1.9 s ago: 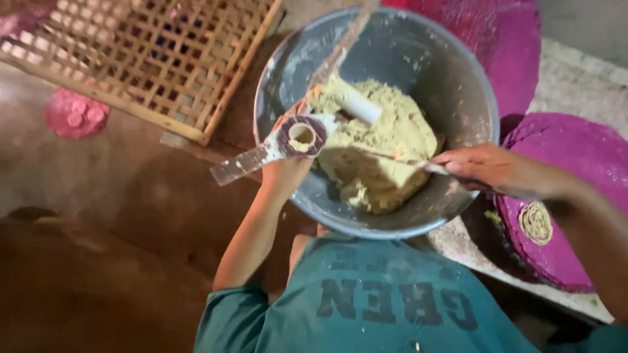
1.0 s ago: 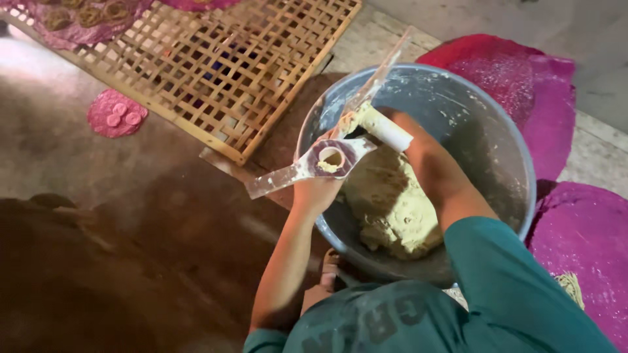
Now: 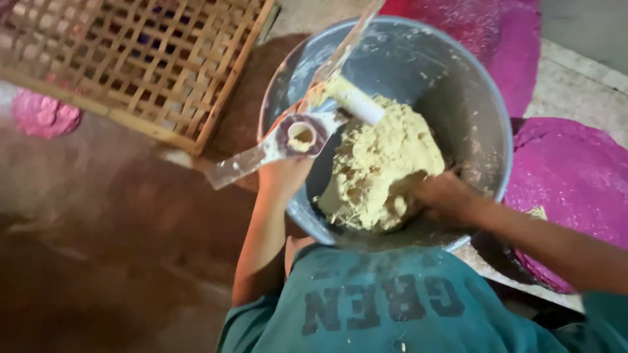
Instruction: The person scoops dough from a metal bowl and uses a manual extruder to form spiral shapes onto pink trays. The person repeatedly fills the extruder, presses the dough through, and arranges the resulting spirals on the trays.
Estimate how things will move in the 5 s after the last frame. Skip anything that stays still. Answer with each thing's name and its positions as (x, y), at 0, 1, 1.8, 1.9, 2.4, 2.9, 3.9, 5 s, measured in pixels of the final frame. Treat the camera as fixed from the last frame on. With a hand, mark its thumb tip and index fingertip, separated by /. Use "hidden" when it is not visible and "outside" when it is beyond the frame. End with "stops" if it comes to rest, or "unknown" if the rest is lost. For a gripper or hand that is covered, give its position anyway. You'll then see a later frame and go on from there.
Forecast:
wooden dough extruder: (302, 133) (311, 142) (306, 138) (308, 137) (307, 128) (361, 166) (335, 153) (328, 118)
flat dough scooping stick: (394, 171) (408, 134) (394, 164) (379, 172) (399, 236) (430, 180) (433, 168) (388, 146)
left hand: (324, 135)/(315, 115) (324, 138)/(317, 106) (329, 140)/(313, 105) (330, 138)/(314, 103) (329, 135)/(315, 97) (377, 185)/(377, 150) (359, 163)/(354, 114) (335, 130)/(329, 91)
right hand: (425, 201)/(410, 190) (339, 210)/(323, 193) (412, 173)/(400, 157) (395, 186)/(382, 172) (425, 250)/(399, 231) (448, 185)/(424, 170) (486, 186)/(462, 163) (392, 170)/(386, 144)

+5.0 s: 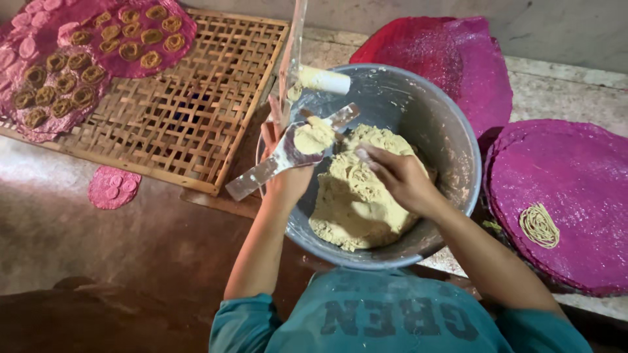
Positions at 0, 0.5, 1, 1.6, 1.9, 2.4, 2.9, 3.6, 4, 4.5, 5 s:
wooden dough extruder: (306, 137) (307, 125) (538, 209) (602, 197) outside (604, 196) (553, 178) (545, 176) (532, 165) (537, 194) (590, 182)
flat dough scooping stick: (361, 153) (329, 190) stops
stack of round pink trays: (567, 204) (567, 204) (567, 204) (567, 204) (507, 192) (545, 181) (564, 172) stops
left hand: (315, 147)/(302, 115) (315, 156)/(315, 140) (492, 241)/(518, 209) (557, 209)/(574, 185) (444, 140)/(444, 134) (472, 157)/(461, 136) (489, 112)/(505, 118) (475, 113)/(492, 119) (469, 99)/(485, 109) (466, 157)/(482, 176) (486, 166)/(484, 156)
right hand: (366, 171)/(359, 152) (384, 190)/(375, 158) outside outside/(610, 234) outside outside/(596, 229) (598, 205)/(574, 237) (591, 197)/(583, 231) (570, 187)/(562, 216) (594, 219)/(571, 241) outside/(588, 221)

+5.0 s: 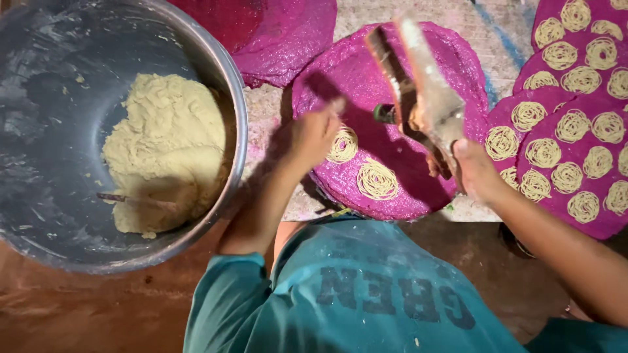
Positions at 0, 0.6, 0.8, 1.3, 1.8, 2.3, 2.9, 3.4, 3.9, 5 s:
wooden dough extruder: (424, 113) (426, 119) (383, 129) (369, 117) (371, 112) (366, 117) (381, 110) (374, 132) (323, 330) (35, 216)
flat dough scooping stick: (135, 201) (135, 201) (135, 201) (135, 201) (135, 201) (135, 201) (135, 201) (135, 201) (135, 201) (141, 215)
left hand: (333, 114)/(334, 101) (304, 124)/(283, 102) (293, 76)/(326, 60) (282, 58)/(304, 73) (279, 54)/(303, 70) (283, 60)/(301, 74) (328, 115)/(338, 124) (382, 157)/(382, 140) (299, 288)/(297, 286) (73, 207)/(13, 185)
right hand: (462, 141)/(430, 151) (470, 142)/(429, 163) (433, 140)/(419, 176) (402, 125)/(407, 151) (406, 116)/(410, 141) (403, 125)/(407, 150) (418, 123)/(411, 144) (431, 178)/(432, 136) (389, 352)/(396, 313) (189, 221)/(176, 199)

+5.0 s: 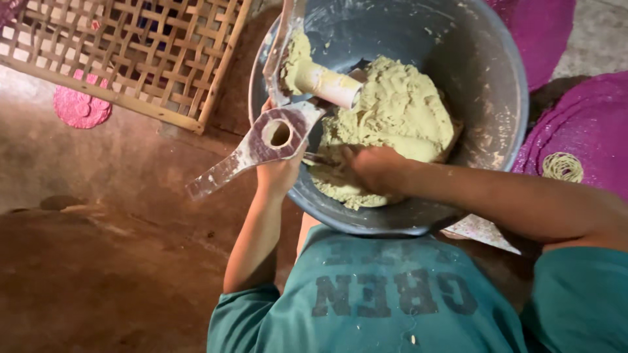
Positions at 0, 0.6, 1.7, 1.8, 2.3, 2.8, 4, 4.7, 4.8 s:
wooden dough extruder: (279, 131) (282, 125) (325, 137) (332, 142) (314, 118) (323, 96) outside outside outside
flat dough scooping stick: (329, 161) (353, 151) (412, 140) (407, 133) (372, 110) (378, 122) (348, 132) stops
left hand: (305, 135)/(276, 101) (311, 127)/(290, 96) (358, 169)/(344, 107) (348, 164)/(336, 95) (333, 125)/(305, 70) (331, 113)/(326, 61) outside outside outside
right hand: (356, 181)/(351, 158) (366, 162)/(365, 158) (461, 164)/(449, 152) (461, 158)/(452, 147) (414, 150)/(408, 119) (386, 136)/(381, 112) outside outside outside

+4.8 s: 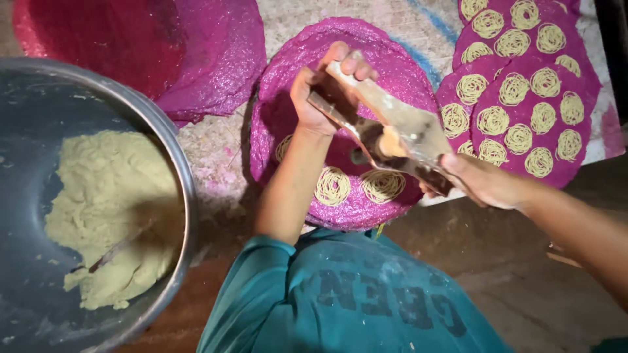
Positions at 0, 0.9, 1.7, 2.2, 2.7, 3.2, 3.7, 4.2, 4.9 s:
wooden dough extruder: (400, 135) (394, 105) (398, 125) (455, 125) (494, 154) (488, 153) (337, 105) (310, 86) (315, 98)
left hand: (316, 74)/(337, 62) (307, 37)/(326, 37) (336, 106)/(348, 108) (335, 129)/(343, 123) (333, 153)/(333, 150) (357, 123)/(358, 112) (236, 43)/(264, 49) (216, 36)/(235, 46) (221, 42)/(242, 52)
right hand: (447, 157)/(421, 184) (436, 131)/(430, 157) (445, 149)/(425, 172) (483, 168)/(437, 151) (512, 202)/(459, 166) (505, 202)/(454, 174) (382, 116)/(381, 147) (349, 98)/(362, 122) (353, 103)/(365, 130)

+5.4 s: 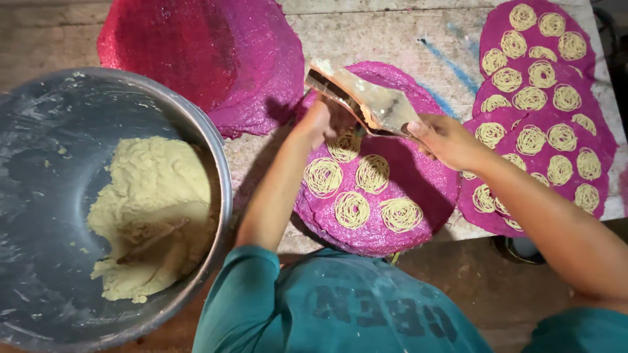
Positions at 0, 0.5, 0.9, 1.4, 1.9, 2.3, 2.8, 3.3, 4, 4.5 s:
wooden dough extruder: (378, 108) (400, 94) (393, 96) (388, 85) (394, 83) (410, 94) (425, 85) (407, 81) (210, 350) (97, 273)
left hand: (322, 83)/(348, 89) (335, 103)/(334, 91) (335, 31)/(342, 47) (330, 25)/(335, 40) (338, 20)/(343, 34) (355, 35)/(359, 49) (368, 77)/(377, 95) (383, 116)/(384, 82) (181, 339)/(187, 308) (123, 297)/(137, 279)
right hand: (409, 124)/(415, 141) (426, 114)/(425, 137) (426, 108)/(425, 136) (421, 97)/(421, 112) (429, 94)/(426, 103) (443, 104)/(445, 118) (455, 105)/(454, 122) (452, 129)/(454, 114) (281, 347)/(283, 309) (155, 196)/(119, 194)

